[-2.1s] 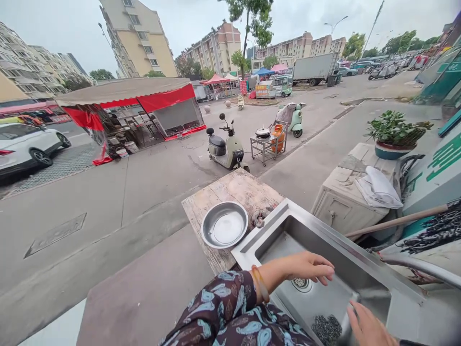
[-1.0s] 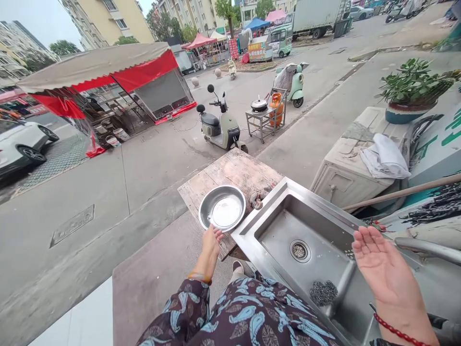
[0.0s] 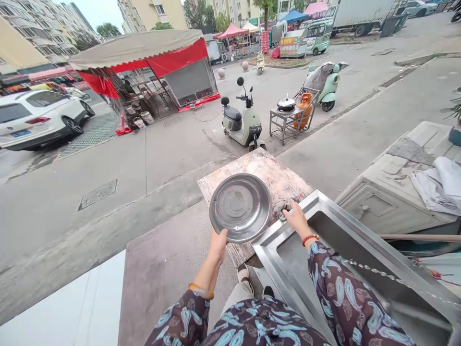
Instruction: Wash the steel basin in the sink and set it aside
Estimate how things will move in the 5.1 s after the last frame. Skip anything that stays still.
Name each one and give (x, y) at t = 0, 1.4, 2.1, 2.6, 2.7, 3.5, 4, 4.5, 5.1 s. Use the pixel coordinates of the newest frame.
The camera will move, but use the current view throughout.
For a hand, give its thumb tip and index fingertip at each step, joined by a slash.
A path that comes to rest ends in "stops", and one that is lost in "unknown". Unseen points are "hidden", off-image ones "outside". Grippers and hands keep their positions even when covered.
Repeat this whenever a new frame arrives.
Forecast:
round steel basin: (240, 207) (390, 304) (402, 292) (364, 261) (361, 268) (366, 311) (398, 280) (391, 284) (406, 273)
gray and pink dishcloth: (282, 209) (357, 253) (350, 237) (329, 269) (318, 275) (397, 317) (363, 269) (412, 297) (361, 249)
left hand: (228, 230)/(221, 220) (365, 277)/(355, 257) (361, 265)/(346, 241) unknown
right hand: (284, 211)/(289, 201) (369, 259)/(381, 247) (370, 260)/(381, 240) (353, 299)/(347, 264) (329, 305)/(330, 266) (409, 324)/(396, 306) (378, 293)/(389, 272) outside/(459, 277) (385, 283)/(395, 266)

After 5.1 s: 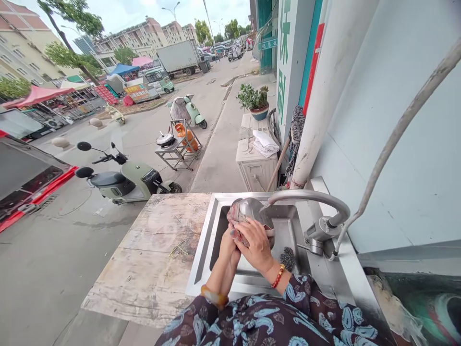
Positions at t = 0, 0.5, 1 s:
round steel basin: (251, 221) (242, 222) (233, 233)
gray and pink dishcloth: (235, 227) (270, 250) (267, 216)
left hand: (234, 221)/(242, 224) (210, 233)/(218, 227) unknown
right hand: (237, 242)/(233, 228) (276, 223)/(272, 218) (263, 207)/(261, 201)

